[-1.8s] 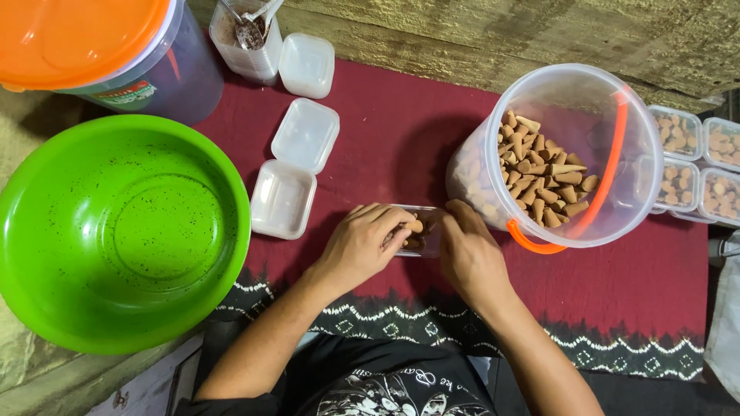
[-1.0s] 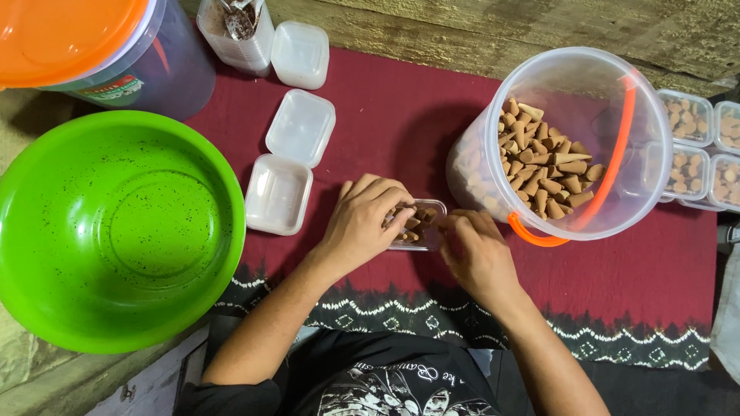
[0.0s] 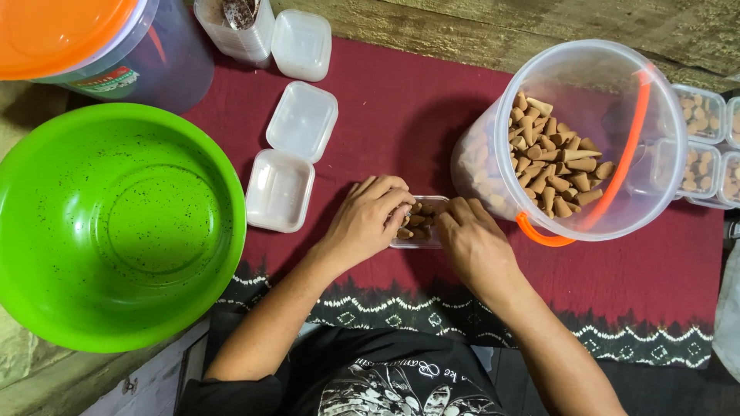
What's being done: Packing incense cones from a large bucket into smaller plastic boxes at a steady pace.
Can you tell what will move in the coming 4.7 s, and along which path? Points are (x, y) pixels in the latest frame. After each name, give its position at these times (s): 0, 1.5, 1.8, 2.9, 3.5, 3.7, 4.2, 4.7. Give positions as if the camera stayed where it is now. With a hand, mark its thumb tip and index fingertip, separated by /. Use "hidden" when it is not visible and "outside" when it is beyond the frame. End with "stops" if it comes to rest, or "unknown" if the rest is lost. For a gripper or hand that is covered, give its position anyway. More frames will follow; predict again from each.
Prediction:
brown incense cone: hidden hidden hidden (458, 257) (442, 234) (442, 234) (455, 238) hidden
left hand: (405, 209)/(409, 204) (514, 140)/(523, 123) (512, 142)/(522, 125) (401, 242)/(408, 195) (397, 252)/(409, 192) (396, 253)/(408, 192) (402, 191)/(398, 198) (575, 128)/(564, 129)
right hand: (442, 225)/(444, 228) (518, 119)/(513, 106) (530, 100)/(542, 113) (454, 263)/(452, 254) (447, 244)/(442, 245) (446, 245)/(445, 245) (542, 265)/(528, 261) (534, 157)/(551, 104)

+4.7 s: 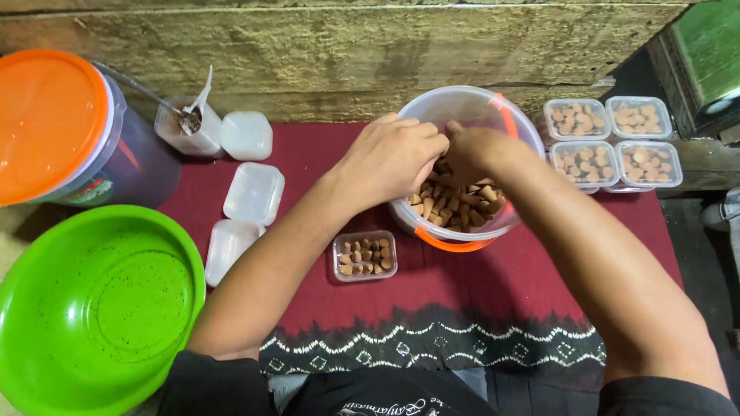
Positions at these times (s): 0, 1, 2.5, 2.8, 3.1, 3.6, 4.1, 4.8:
clear plastic bucket with orange handle: (465, 169) (467, 171) (454, 175) (451, 175) (458, 172) (459, 166) (460, 167) (459, 176)
left hand: (436, 152)/(431, 154) (417, 164)/(417, 167) (437, 229)/(462, 187) (420, 223)/(428, 213) (452, 207)/(452, 200) (451, 166)/(459, 166) (455, 151)/(455, 155) (453, 198)/(453, 185)
right hand: (450, 181)/(452, 137) (458, 203)/(455, 205) (511, 103)/(500, 111) (511, 103)/(501, 113) (511, 103)/(501, 108) (504, 102)/(496, 104) (508, 105)/(496, 93) (511, 105)/(495, 97)

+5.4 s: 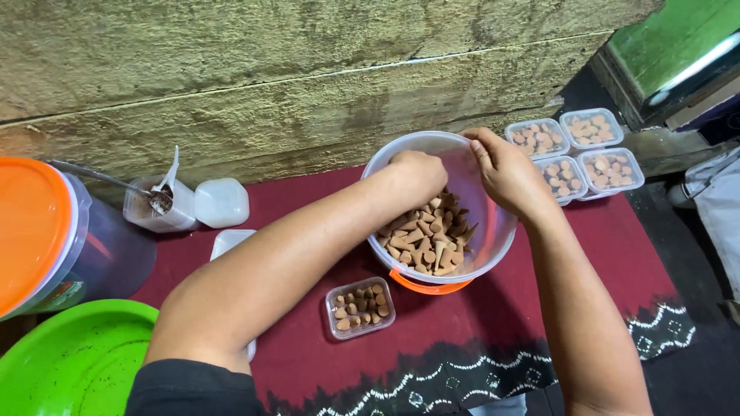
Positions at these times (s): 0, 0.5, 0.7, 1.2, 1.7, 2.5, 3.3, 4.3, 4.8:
brown incense cone: hidden hidden hidden hidden (332, 236) (328, 302) (339, 303) (335, 293) hidden
left hand: (428, 183)/(424, 187) (447, 183)/(447, 190) (447, 215)/(446, 219) (422, 218)/(429, 222) (329, 248)/(329, 229) (326, 302)/(327, 304) (336, 306)/(338, 304) (332, 292)/(331, 293) (421, 209)/(425, 207)

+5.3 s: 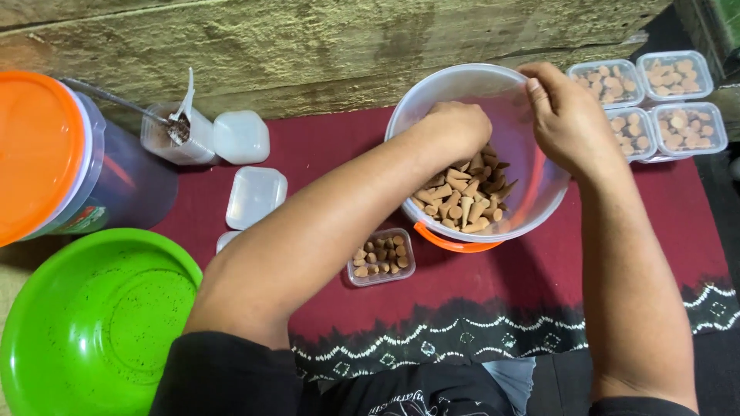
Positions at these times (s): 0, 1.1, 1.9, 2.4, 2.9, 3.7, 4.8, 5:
left hand: (474, 160)/(469, 144) (365, 251)/(365, 255) (374, 255)/(368, 250) (443, 162)/(445, 152) (480, 161)/(477, 161) (377, 247)/(376, 240) (365, 241)/(368, 244) (353, 197)/(364, 200)
right hand: (531, 81)/(518, 73) (529, 82)/(515, 77) (530, 83)/(517, 78) (534, 82)/(518, 78) (538, 81)/(517, 81) (536, 82)/(518, 76) (535, 85)/(524, 63) (487, 112)/(480, 106)

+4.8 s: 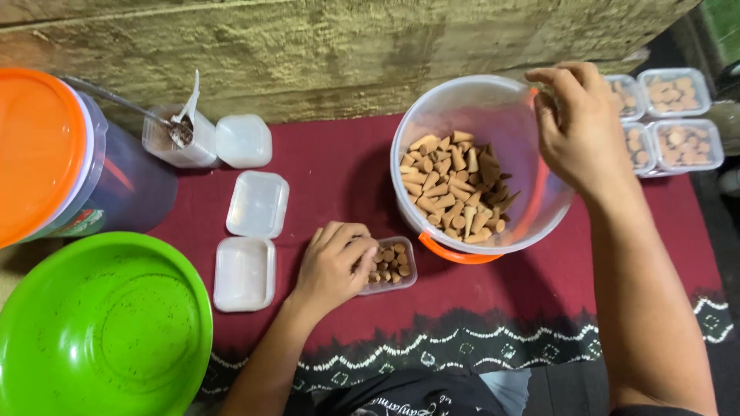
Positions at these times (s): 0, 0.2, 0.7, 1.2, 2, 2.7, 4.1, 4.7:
brown incense cone: hidden hidden hidden (401, 286) (357, 271) (358, 272) hidden hidden
left hand: (368, 248)/(372, 251) (359, 203)/(370, 207) (412, 125)/(429, 104) (331, 219)/(346, 209) (349, 292)/(352, 234) (350, 292)/(355, 238) (366, 296)/(355, 231) (363, 294)/(349, 233)
right hand: (541, 97)/(531, 76) (494, 123)/(486, 116) (455, 168)/(445, 154) (437, 295)/(389, 268) (358, 280)/(361, 274) (359, 281)/(364, 277) (482, 169)/(482, 169) (382, 300)/(366, 272)

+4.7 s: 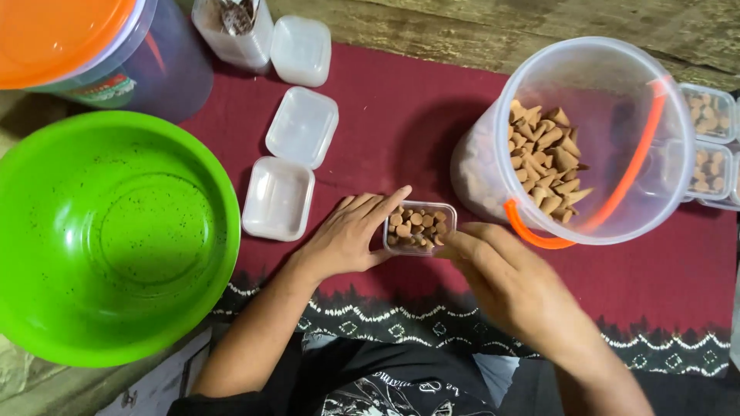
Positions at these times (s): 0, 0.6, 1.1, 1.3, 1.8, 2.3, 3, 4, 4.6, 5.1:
left hand: (404, 254)/(406, 187) (390, 254)/(404, 188) (395, 255)/(403, 188) (393, 253)/(403, 189) (392, 254)/(405, 190) stops
right hand: (453, 266)/(444, 233) (407, 240)/(413, 241) (465, 264)/(465, 254) (613, 225)/(606, 234) (565, 137)/(553, 124) (559, 156)/(552, 132) (441, 262)/(433, 248) (457, 259)/(455, 250) (570, 117)/(539, 106) (573, 128)/(587, 108)

